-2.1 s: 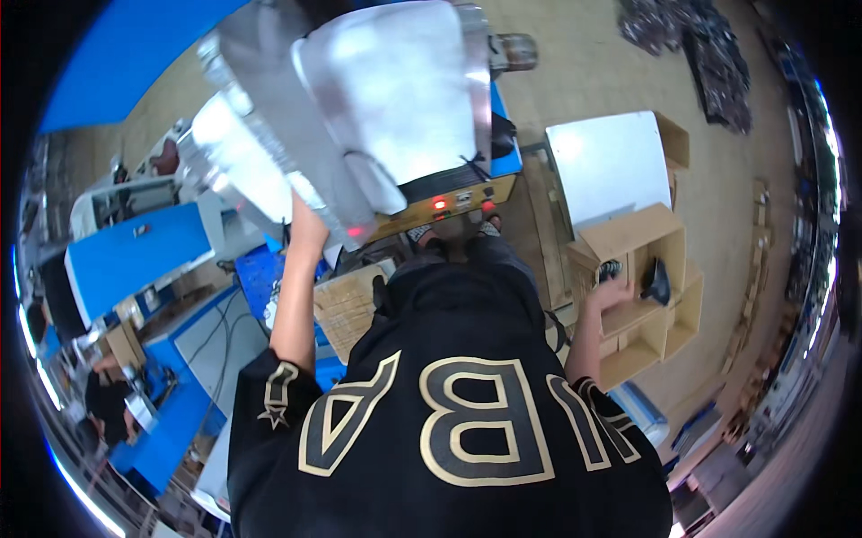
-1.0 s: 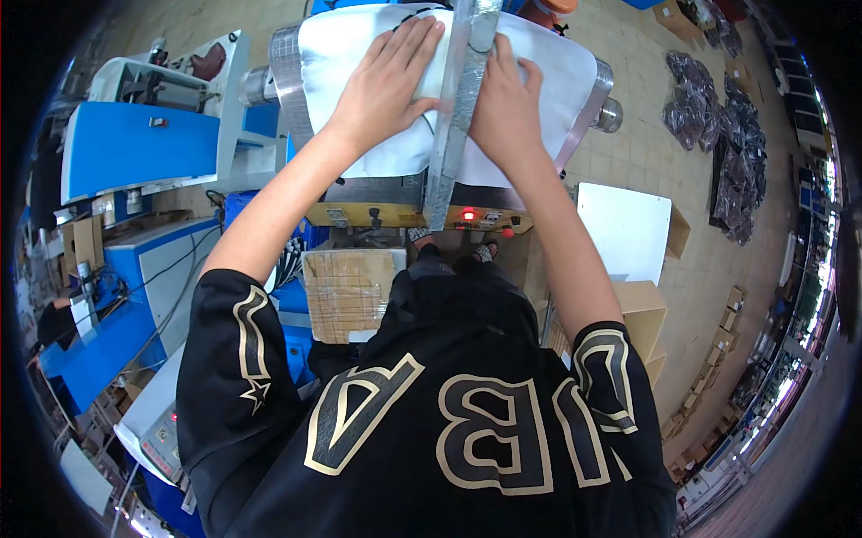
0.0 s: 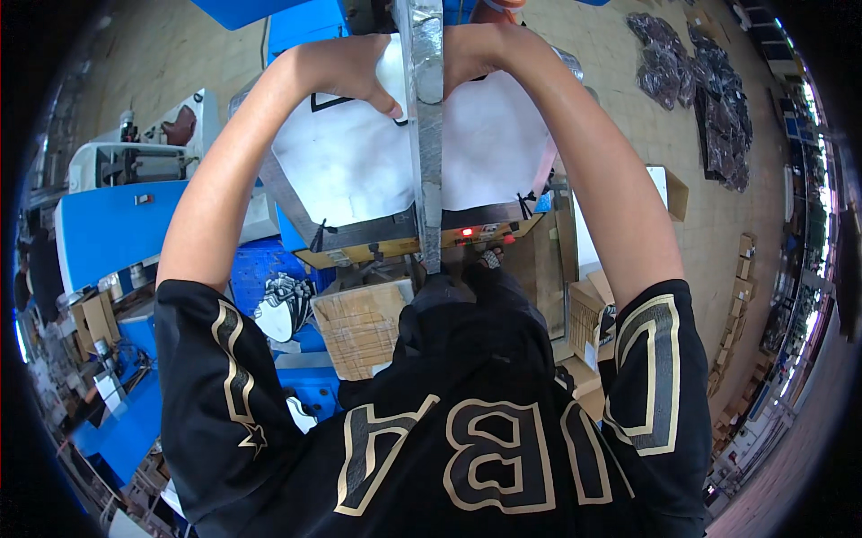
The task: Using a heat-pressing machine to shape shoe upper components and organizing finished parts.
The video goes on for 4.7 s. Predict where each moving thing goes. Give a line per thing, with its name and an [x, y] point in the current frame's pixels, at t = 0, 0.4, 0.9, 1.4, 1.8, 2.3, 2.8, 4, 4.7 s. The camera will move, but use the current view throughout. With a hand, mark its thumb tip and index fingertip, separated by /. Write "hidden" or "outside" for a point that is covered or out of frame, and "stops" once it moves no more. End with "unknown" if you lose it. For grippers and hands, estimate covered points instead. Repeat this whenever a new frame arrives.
left hand: [391, 119]/[400, 65] [385, 119]/[389, 66] [379, 115]/[387, 61] [382, 112]/[389, 58] [367, 103]/[378, 52] [362, 156]/[364, 123] [394, 276]/[396, 275] [459, 271]/[450, 272] [505, 283]/[492, 284]
right hand: [436, 115]/[424, 51] [436, 113]/[414, 46] [432, 111]/[412, 59] [431, 107]/[413, 57] [439, 106]/[422, 44] [487, 188]/[484, 194] [542, 295]/[535, 317] [614, 323]/[621, 322] [605, 315]/[604, 316]

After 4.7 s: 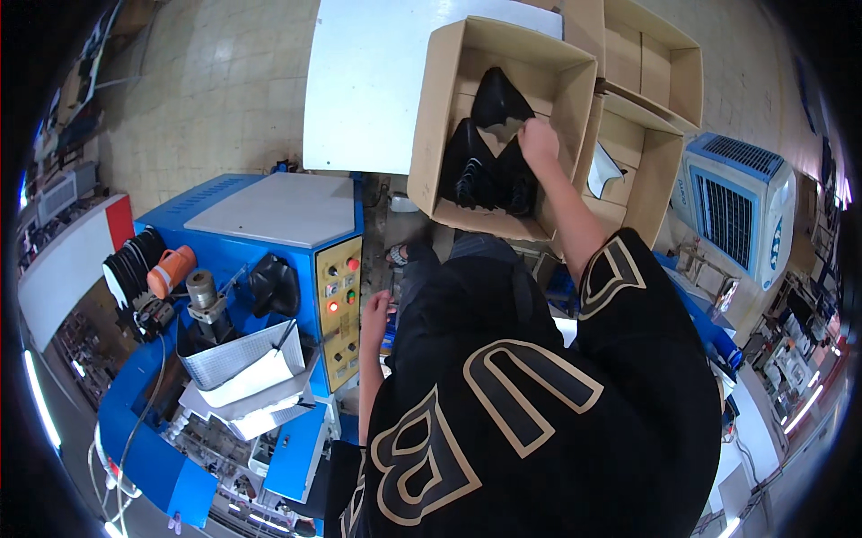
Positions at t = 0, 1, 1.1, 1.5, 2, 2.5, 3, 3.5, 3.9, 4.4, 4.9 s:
black shoe upper with pale lining: [500, 102] [508, 156] [507, 155] [499, 163] [506, 168] [509, 169] [486, 195] [486, 195] [486, 195] hidden hidden
black shoe upper with white lining: [273, 285] [273, 285] [273, 285] [273, 285] [273, 285] [273, 285] [273, 285] [273, 285] [273, 285] [272, 271] [240, 364]
left hand: [384, 295]/[390, 295] [402, 299]/[405, 299] [403, 298]/[405, 297] [403, 303]/[407, 304] [477, 214]/[474, 217] [476, 216]/[470, 214] [483, 210]/[474, 215] [474, 213]/[474, 218] [383, 316]/[389, 310] [382, 332]/[384, 324] [327, 382]/[306, 371]
right hand: [522, 130]/[526, 129] [529, 163]/[521, 163] [525, 175]/[519, 174] [500, 144]/[512, 122] [498, 159]/[523, 120] [513, 146]/[514, 128] [457, 147]/[483, 108] [490, 109]/[504, 107] [328, 228]/[338, 219] [292, 237]/[301, 232] [267, 300]/[272, 302]

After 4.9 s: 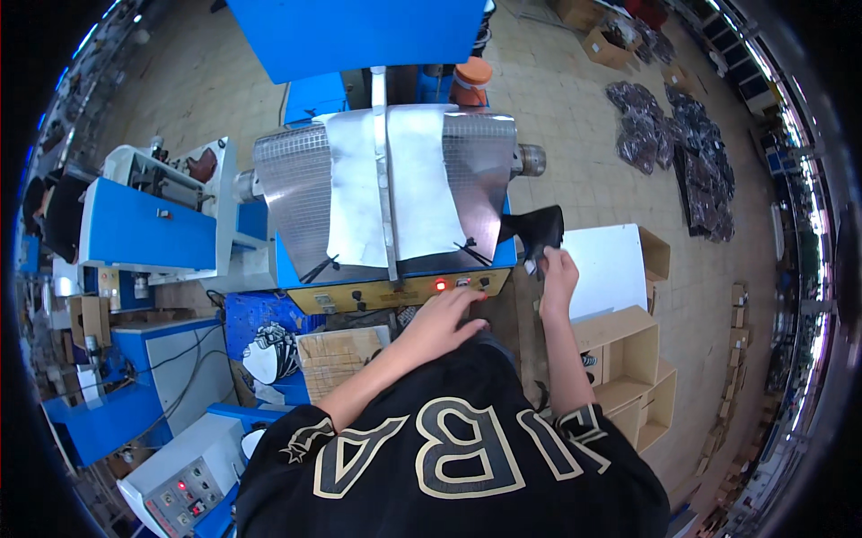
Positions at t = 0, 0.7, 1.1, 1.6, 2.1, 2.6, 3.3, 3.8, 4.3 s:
black shoe upper with white lining: hidden hidden hidden hidden hidden hidden [403, 115] [642, 312] [604, 339]
black shoe upper with white lining: [536, 231] [451, 300] [409, 311] [333, 310] [333, 304] [333, 238] [347, 249] [392, 167] [379, 166]
left hand: [483, 326]/[480, 297] [435, 305]/[457, 286] [409, 286]/[411, 275] [345, 280]/[332, 278] [341, 264]/[329, 261] [366, 185]/[346, 182] [362, 216]/[357, 206] [362, 147]/[357, 123] [372, 179]/[374, 131]
right hand: [547, 252]/[545, 257] [481, 291]/[479, 295] [471, 283]/[466, 290] [448, 262]/[448, 269] [426, 184]/[425, 178] [404, 153]/[410, 142] [424, 132]/[432, 133] [630, 323]/[627, 319] [592, 285]/[601, 272]

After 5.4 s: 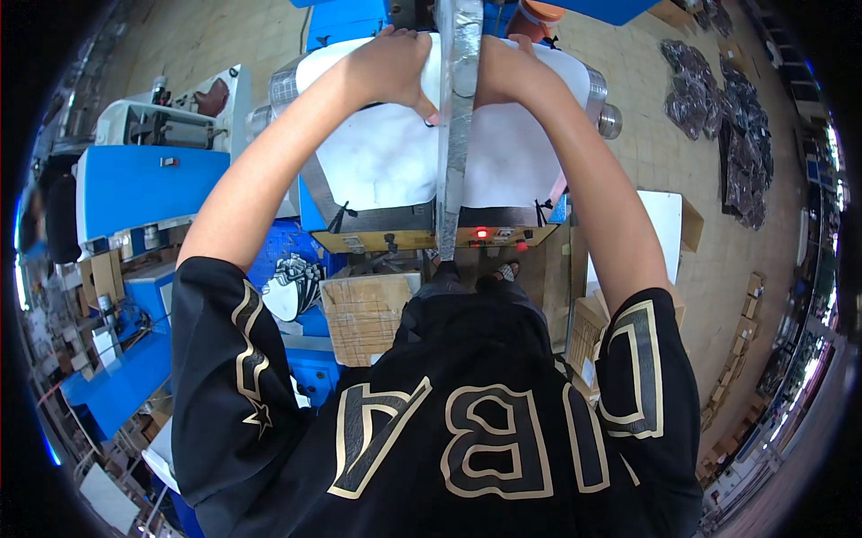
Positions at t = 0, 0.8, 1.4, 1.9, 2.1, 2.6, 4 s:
black shoe upper with white lining: [434, 78] [443, 67] [446, 64] [442, 68] [436, 65] hidden hidden
left hand: [429, 118]/[422, 52] [419, 107]/[428, 61] [423, 113]/[429, 63] [425, 108]/[435, 53] [426, 97]/[436, 40] [424, 116]/[436, 75] [392, 170]/[355, 135]
right hand: [467, 119]/[463, 47] [473, 105]/[456, 49] [469, 104]/[457, 51] [466, 100]/[455, 37] [473, 102]/[469, 36] [487, 117]/[471, 71] [556, 178]/[562, 184]

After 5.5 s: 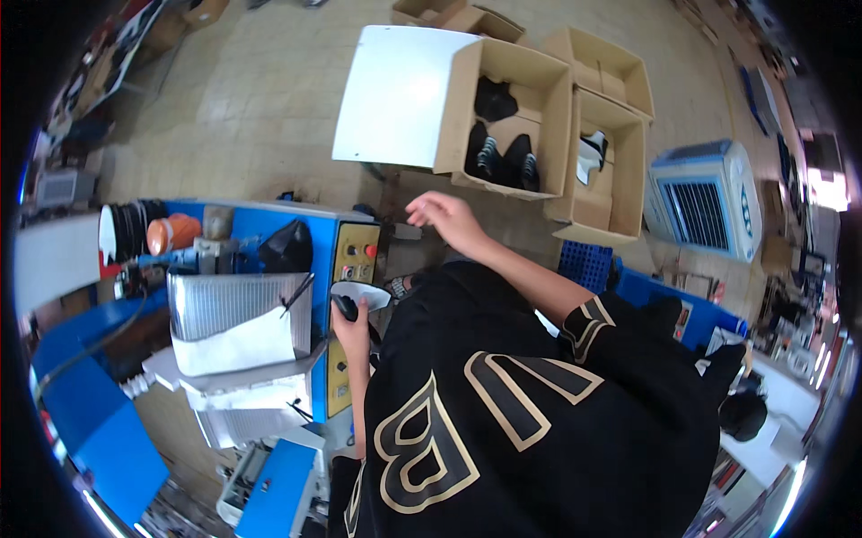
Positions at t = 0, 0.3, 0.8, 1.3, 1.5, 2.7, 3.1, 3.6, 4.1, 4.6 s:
black shoe upper with white lining: [357, 299] [367, 306] [372, 309] [383, 304] [391, 287] [396, 321] [394, 349] [398, 325] [395, 348] [404, 397]
pair of white-lined black shoe uppers: [590, 156] [590, 156] [587, 152] [591, 155] [608, 147] [356, 264] [358, 233] [347, 250] [325, 224] [278, 248]
left hand: [363, 299]/[346, 292] [374, 304]/[357, 298] [378, 311]/[360, 307] [389, 304]/[369, 305] [394, 279]/[373, 279] [350, 281]/[352, 275] [331, 307]/[327, 292] [333, 276]/[349, 267] [324, 326]/[343, 302] [347, 424]/[352, 398]
right hand: [426, 206]/[414, 213] [554, 178]/[550, 175] [581, 176]/[579, 167] [595, 169]/[597, 166] [617, 170]/[619, 163] [360, 217]/[339, 203] [378, 153]/[369, 144] [356, 178]/[343, 196] [336, 178]/[334, 174] [281, 225]/[278, 220]

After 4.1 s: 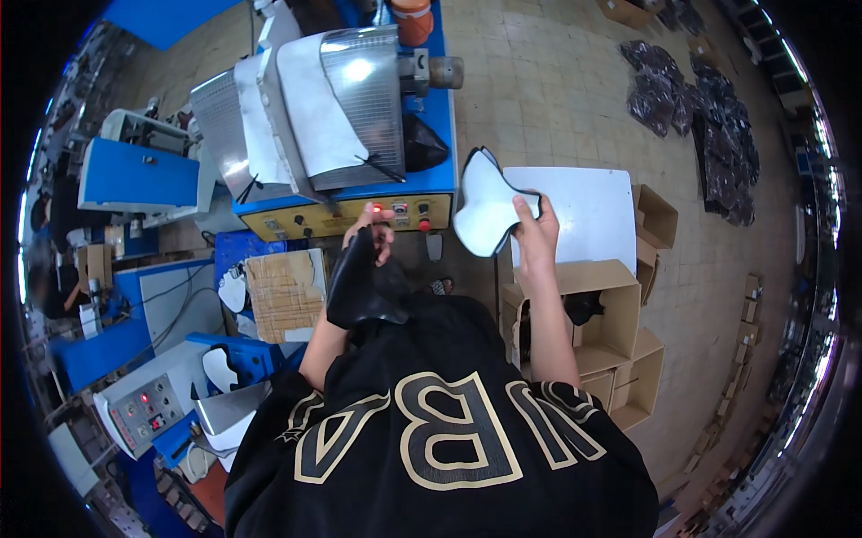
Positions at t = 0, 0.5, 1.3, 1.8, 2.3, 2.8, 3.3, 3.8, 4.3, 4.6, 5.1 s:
black shoe upper with white lining: hidden hidden hidden hidden hidden hidden [249, 48] [250, 51] [586, 203] [614, 324] [559, 297]
black shoe upper with white lining: [360, 286] [301, 302] [256, 249] [274, 212] [267, 223] [251, 205] [248, 146] [273, 152] [269, 228] [279, 222] [298, 221]
pair of white-lined black shoe uppers: [488, 204] [430, 140] [432, 149] stops
left hand: [367, 209]/[391, 221] [253, 248]/[281, 245] [258, 198]/[258, 223] [278, 159]/[264, 189] [261, 174]/[253, 192] [239, 177]/[240, 178] [265, 74]/[262, 77] [277, 92]/[279, 93] [263, 176]/[261, 178] [263, 175]/[261, 176] [272, 178]/[275, 175]
right hand: [517, 199]/[518, 192] [443, 134]/[446, 130] [477, 140]/[470, 141] [426, 134]/[433, 133] [359, 106]/[359, 104] [315, 95]/[320, 93] [296, 66]/[311, 57] [308, 59]/[318, 63] [586, 233]/[586, 233] [614, 338]/[609, 337] [486, 229]/[482, 224]

